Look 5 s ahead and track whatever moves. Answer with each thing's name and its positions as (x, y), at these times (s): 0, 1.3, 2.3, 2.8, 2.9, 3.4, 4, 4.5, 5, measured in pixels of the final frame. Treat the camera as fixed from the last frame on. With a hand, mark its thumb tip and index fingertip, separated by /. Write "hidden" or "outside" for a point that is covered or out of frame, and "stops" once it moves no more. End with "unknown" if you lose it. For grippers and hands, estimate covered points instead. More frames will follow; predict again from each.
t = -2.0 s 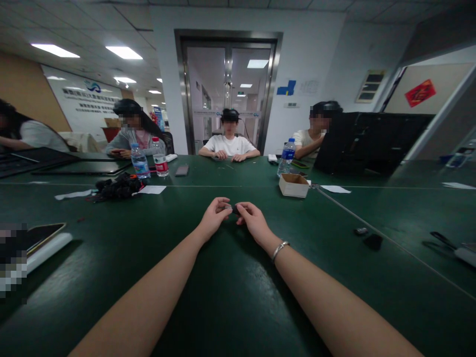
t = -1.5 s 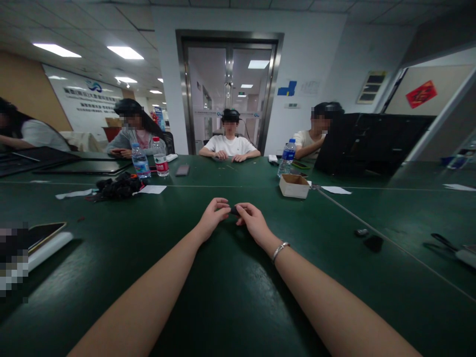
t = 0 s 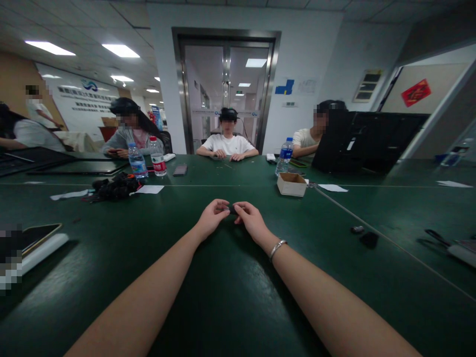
left hand: (231, 211)/(229, 205) (229, 208)/(226, 202) (228, 206)/(228, 205) (229, 206)/(230, 208) (230, 208)/(231, 207) (230, 209)/(231, 206) (229, 206)/(227, 219) stops

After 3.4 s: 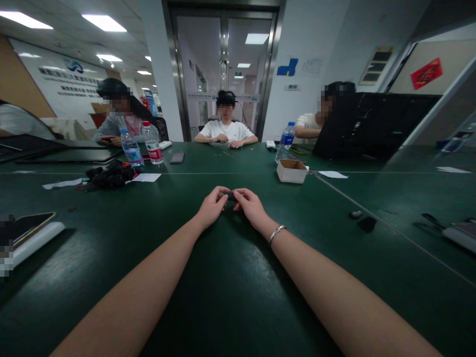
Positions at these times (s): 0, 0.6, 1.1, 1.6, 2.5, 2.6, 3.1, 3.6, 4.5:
left hand: (228, 196)/(230, 193) (228, 193)/(225, 206) (229, 194)/(226, 207) (228, 194)/(227, 204) (228, 194)/(227, 204) (227, 193)/(226, 208) (226, 191)/(224, 210) (228, 193)/(227, 204) (227, 192)/(225, 209)

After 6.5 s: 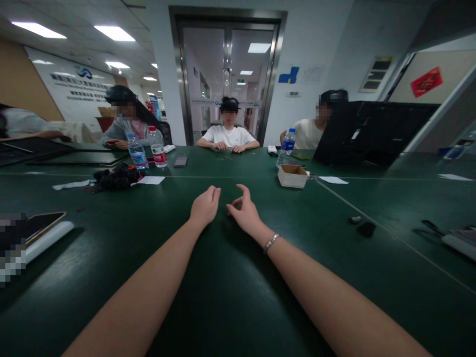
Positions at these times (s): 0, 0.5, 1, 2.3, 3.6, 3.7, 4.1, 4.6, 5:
small silver and black USB drive: (170, 210) (113, 219) hidden (87, 226) stops
small silver and black USB drive: (355, 219) (355, 219) hidden (224, 203) (227, 203) stops
small black plastic case: (366, 229) hidden hidden (244, 203) (239, 200) stops
left hand: (219, 189)/(220, 198) (120, 220)/(116, 218) (101, 222)/(98, 222) (230, 205)/(234, 198) (230, 197)/(229, 203) (229, 197)/(229, 202) (231, 202)/(230, 198) stops
right hand: (227, 205)/(236, 186) (342, 215)/(351, 212) (311, 216)/(309, 216) (236, 210)/(238, 204) (233, 206)/(232, 198) stops

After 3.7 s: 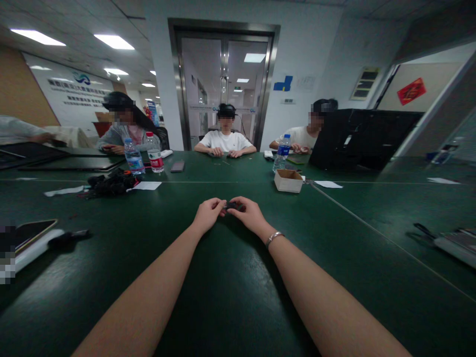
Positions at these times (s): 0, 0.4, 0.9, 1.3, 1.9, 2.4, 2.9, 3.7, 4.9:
left hand: (227, 201)/(226, 207) (228, 207)/(228, 203) (227, 207)/(226, 201) (228, 207)/(227, 204) (229, 211)/(228, 206) (223, 198)/(224, 208) (226, 201)/(224, 205) (226, 203)/(225, 204) (228, 212)/(225, 198)
right hand: (229, 210)/(229, 203) (229, 210)/(229, 203) (229, 210)/(229, 204) (229, 208)/(229, 204) (234, 202)/(232, 205) (234, 201)/(232, 202) (234, 202)/(232, 202) (235, 203)/(232, 202) (233, 206)/(232, 202)

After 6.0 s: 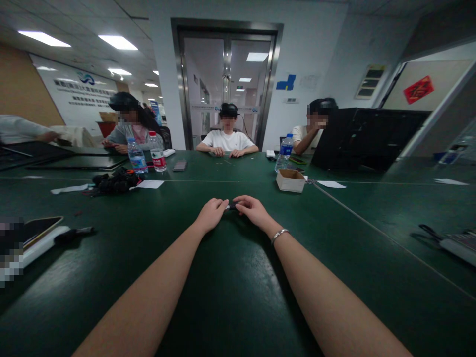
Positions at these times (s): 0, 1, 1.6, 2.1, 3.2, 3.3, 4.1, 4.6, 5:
small silver and black USB drive: (85, 230) (85, 230) (85, 230) hidden (230, 211) (240, 216) (242, 219) (241, 215) (228, 201)
small silver and black USB drive: (227, 206) (228, 208) (252, 208) (270, 208) (362, 218) (362, 219) (362, 225) (364, 225) (366, 226)
small black plastic case: (233, 205) (233, 207) hidden hidden hidden hidden hidden hidden (368, 235)
left hand: (228, 200)/(227, 212) (229, 204)/(227, 214) (209, 208)/(205, 206) unknown
right hand: (235, 207)/(233, 202) (235, 208)/(232, 203) (232, 214)/(233, 216) (266, 210)/(269, 207) (363, 211)/(355, 221) (362, 211)/(355, 222) (349, 223)/(359, 226) (347, 208)/(363, 205) (238, 214)/(236, 218)

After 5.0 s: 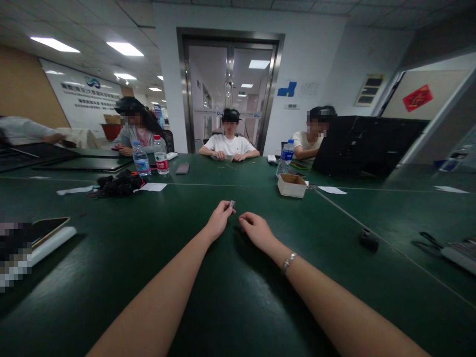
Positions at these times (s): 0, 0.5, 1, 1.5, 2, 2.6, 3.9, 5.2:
right hand: (240, 218)/(239, 222) (226, 211)/(230, 215) (234, 215)/(232, 208) stops

